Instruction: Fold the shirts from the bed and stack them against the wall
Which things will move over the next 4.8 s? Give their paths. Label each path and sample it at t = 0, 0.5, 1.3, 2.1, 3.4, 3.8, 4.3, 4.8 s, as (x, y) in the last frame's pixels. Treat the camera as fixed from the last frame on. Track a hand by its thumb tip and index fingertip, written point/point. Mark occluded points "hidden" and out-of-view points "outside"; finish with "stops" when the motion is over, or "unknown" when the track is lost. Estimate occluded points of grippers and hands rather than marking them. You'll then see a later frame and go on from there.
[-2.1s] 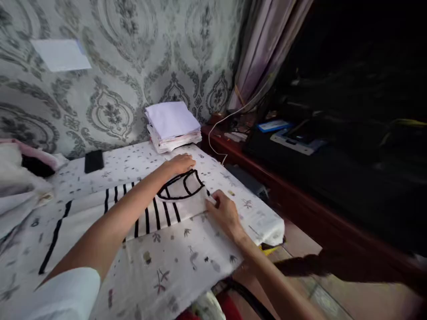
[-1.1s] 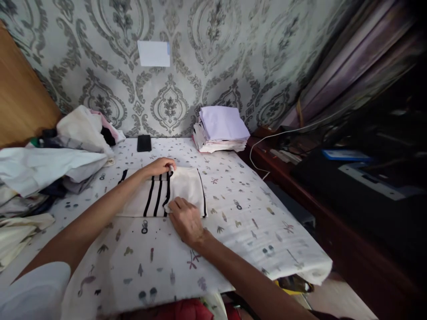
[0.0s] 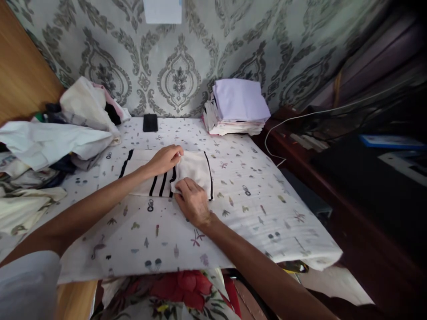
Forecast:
black-and-white striped shirt: (171, 176) (171, 171) (176, 178) (176, 174) (157, 170) (156, 175) (156, 172) (156, 171)
left hand: (179, 157)/(182, 156) (176, 185)/(168, 185) (195, 176)/(191, 158) (198, 150)/(204, 154) (141, 150)/(141, 147) (151, 153)/(154, 143) (143, 162)/(140, 151) (153, 154)/(145, 152)
right hand: (178, 190)/(175, 190) (191, 193)/(188, 190) (205, 187)/(209, 173) (204, 182)/(209, 189) (138, 191)/(135, 195) (160, 157)/(156, 153) (172, 157)/(174, 148) (168, 182)/(172, 175)

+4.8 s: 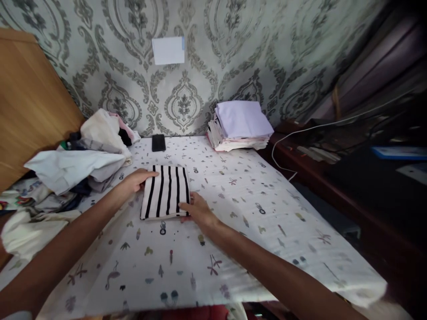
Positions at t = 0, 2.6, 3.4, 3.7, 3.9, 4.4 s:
black-and-white striped shirt: (166, 191) (255, 110) (250, 112) stops
left hand: (163, 174)/(155, 173) (243, 101)/(233, 93) (166, 162)/(170, 155) (140, 155)/(142, 152) (127, 148)/(128, 149) (78, 102)/(82, 108)
right hand: (179, 203)/(183, 195) (269, 96)/(274, 89) (231, 109)/(234, 105) (233, 108)/(236, 103) (236, 108)/(237, 104) unknown

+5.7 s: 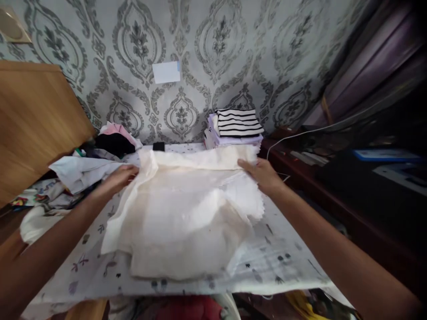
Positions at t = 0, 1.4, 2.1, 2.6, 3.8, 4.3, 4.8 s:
cream sleeveless shirt: (187, 212) (187, 206) (196, 210) (195, 214) (205, 221) stops
left hand: (144, 173)/(140, 177) (134, 202)/(135, 193) (161, 236)/(166, 232) unknown
right hand: (235, 162)/(238, 164) (241, 228)/(242, 214) (262, 240)/(261, 220) (266, 238)/(260, 223) (243, 159)/(240, 157) (236, 174)/(233, 166) (233, 167)/(227, 165)

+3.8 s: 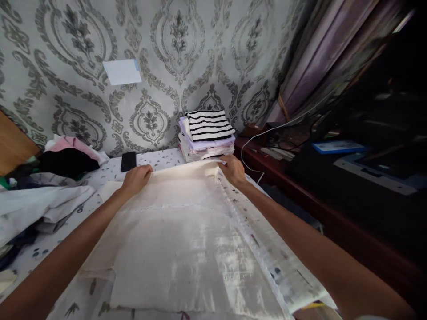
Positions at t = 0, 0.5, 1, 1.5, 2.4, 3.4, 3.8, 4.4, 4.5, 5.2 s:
cream sleeveless shirt: (187, 242) (185, 237) (185, 239) (183, 244) (181, 245) (185, 242) (183, 244) (179, 238) (175, 235) (167, 242)
left hand: (148, 174)/(152, 176) (117, 184)/(125, 178) (105, 188)/(108, 188) (102, 195)/(110, 196) (144, 197)/(146, 196) (103, 193)/(110, 191) (100, 196)/(108, 194) (123, 198)/(120, 186) (122, 201)/(121, 188) (118, 286)/(131, 280)
right hand: (218, 164)/(215, 162) (214, 180)/(209, 171) (209, 173)/(204, 171) (212, 191)/(207, 190) (214, 195)/(210, 194) (193, 186)/(193, 177) (193, 186)/(193, 177) (211, 191)/(208, 181) (224, 197)/(221, 184) (277, 309)/(259, 297)

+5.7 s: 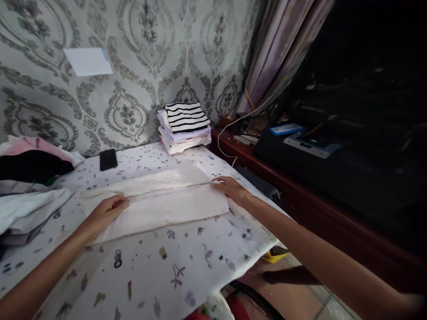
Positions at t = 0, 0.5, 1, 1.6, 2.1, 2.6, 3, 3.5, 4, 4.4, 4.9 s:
left hand: (131, 201)/(129, 203) (129, 207)/(123, 212) (127, 210)/(126, 210) (157, 212)/(160, 198) (102, 233)/(99, 212) (64, 237)/(65, 242) (116, 216)/(119, 198) (143, 207)/(138, 190) (65, 193)/(71, 194) (89, 194)/(82, 196) (92, 174)/(85, 173)
right hand: (209, 182)/(211, 181) (208, 183)/(206, 172) (211, 183)/(205, 173) (184, 193)/(180, 182) (183, 195)/(182, 182) (183, 195)/(182, 182) (182, 194)/(181, 182) (183, 195)/(181, 182) (138, 218)/(137, 216) (54, 252)/(52, 247) (88, 222)/(87, 219)

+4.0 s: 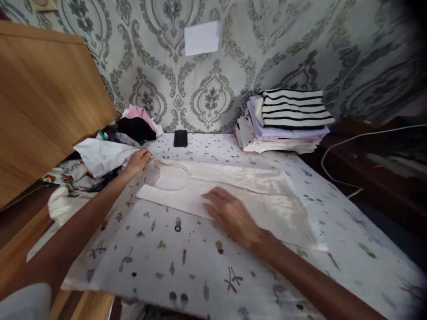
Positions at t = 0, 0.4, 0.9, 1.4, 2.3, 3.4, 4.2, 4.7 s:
cream sleeveless shirt: (234, 194) (229, 199) (242, 199) (254, 198) (238, 197) (250, 199) (239, 199) (240, 200)
left hand: (152, 156)/(154, 158) (164, 163)/(159, 162) (174, 147)/(169, 145) (236, 162)/(227, 161) (204, 157)/(198, 162) (184, 204)/(194, 191) (220, 199)/(216, 180) (220, 206)/(216, 181)
right hand: (206, 204)/(202, 200) (140, 195)/(138, 191) (170, 186)/(170, 183) (233, 215)/(238, 213) (223, 162)/(221, 166) (228, 194)/(221, 200) (218, 161)/(221, 158) (216, 163)/(214, 159)

